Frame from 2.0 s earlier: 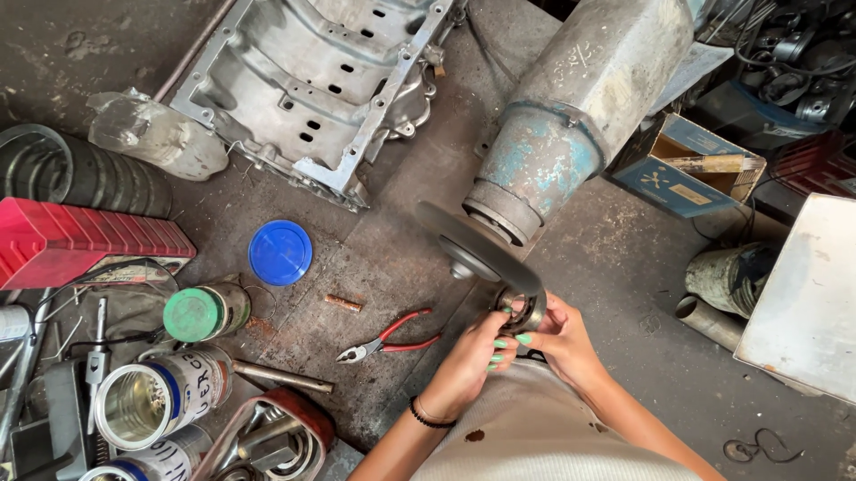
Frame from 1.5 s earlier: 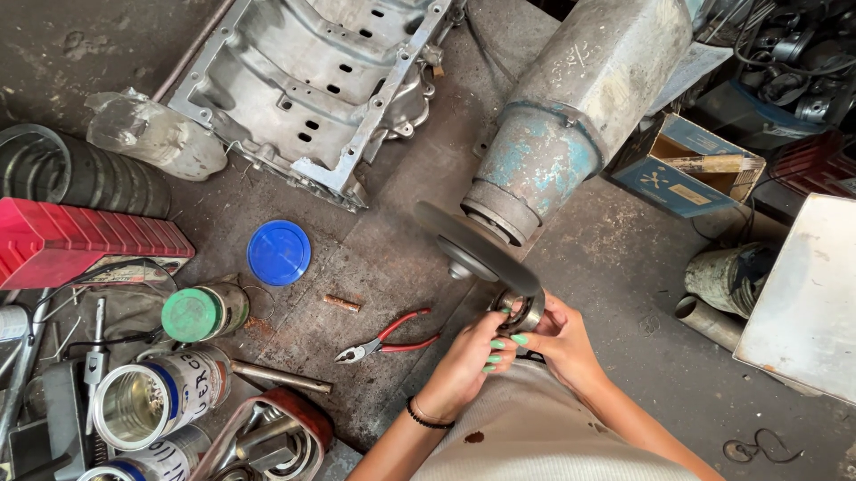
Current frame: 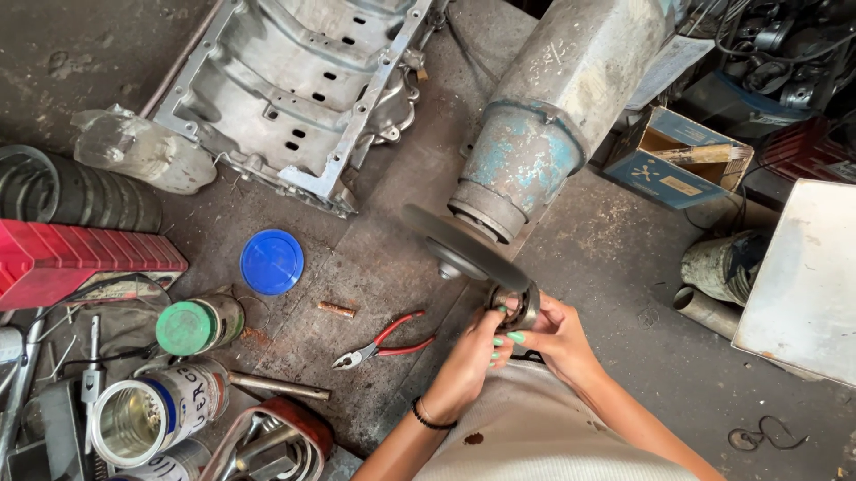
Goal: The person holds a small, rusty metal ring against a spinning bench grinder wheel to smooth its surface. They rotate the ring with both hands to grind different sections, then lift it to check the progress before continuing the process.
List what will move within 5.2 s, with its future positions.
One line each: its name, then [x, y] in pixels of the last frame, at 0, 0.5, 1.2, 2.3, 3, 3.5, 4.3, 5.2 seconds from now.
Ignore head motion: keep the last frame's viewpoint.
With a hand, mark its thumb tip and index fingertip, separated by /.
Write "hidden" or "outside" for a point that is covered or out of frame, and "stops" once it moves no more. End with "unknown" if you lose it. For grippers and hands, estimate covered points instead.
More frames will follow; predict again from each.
rusty metal bearing ring: [516, 306] [506, 305] [532, 291] [532, 282] [534, 281] [543, 281] [540, 275] [525, 282]
left hand: [502, 314]/[505, 325] [492, 309]/[491, 331] [506, 325]/[515, 344] [510, 338]/[510, 336] stops
right hand: [510, 337]/[506, 301] [503, 328]/[502, 300] [516, 322]/[545, 266] [512, 311]/[548, 259] [513, 310]/[548, 261] [520, 309]/[559, 258] [520, 303]/[554, 252] [509, 314]/[538, 260]

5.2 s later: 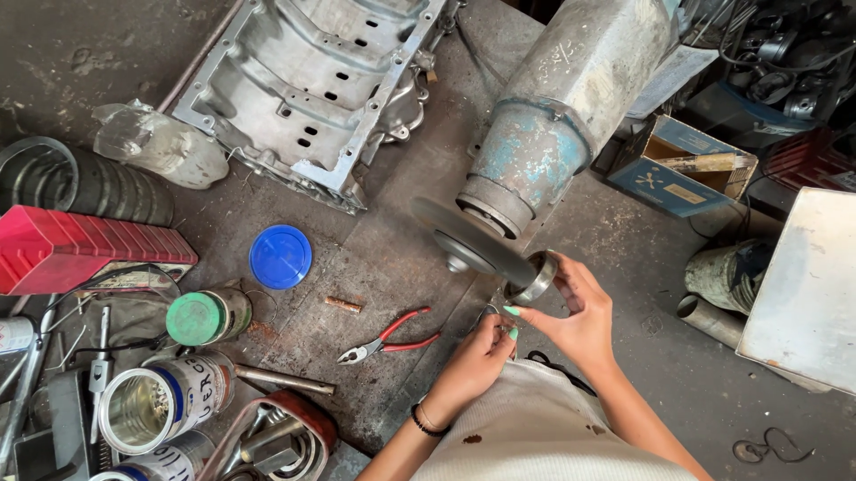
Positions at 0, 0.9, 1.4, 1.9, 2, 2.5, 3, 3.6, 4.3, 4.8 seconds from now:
rusty metal bearing ring: [531, 278] [529, 297] [522, 297] [519, 298] [533, 288] [546, 281] [539, 282] [530, 296] [529, 298] [537, 301]
left hand: [511, 337]/[512, 330] [511, 339]/[507, 330] [509, 340]/[509, 333] [513, 339]/[514, 331] [512, 338]/[507, 337] [511, 337]/[512, 330] [509, 339]/[510, 332] [512, 337]/[503, 338] [500, 302]/[517, 308] [510, 319]/[517, 326]
right hand: [515, 309]/[543, 257] [515, 334]/[544, 274] [506, 331]/[534, 274] [504, 332]/[532, 274] [513, 322]/[545, 263] [531, 316]/[573, 261] [523, 316]/[566, 262] [516, 332]/[546, 271] [522, 335]/[547, 278] [538, 335]/[549, 278]

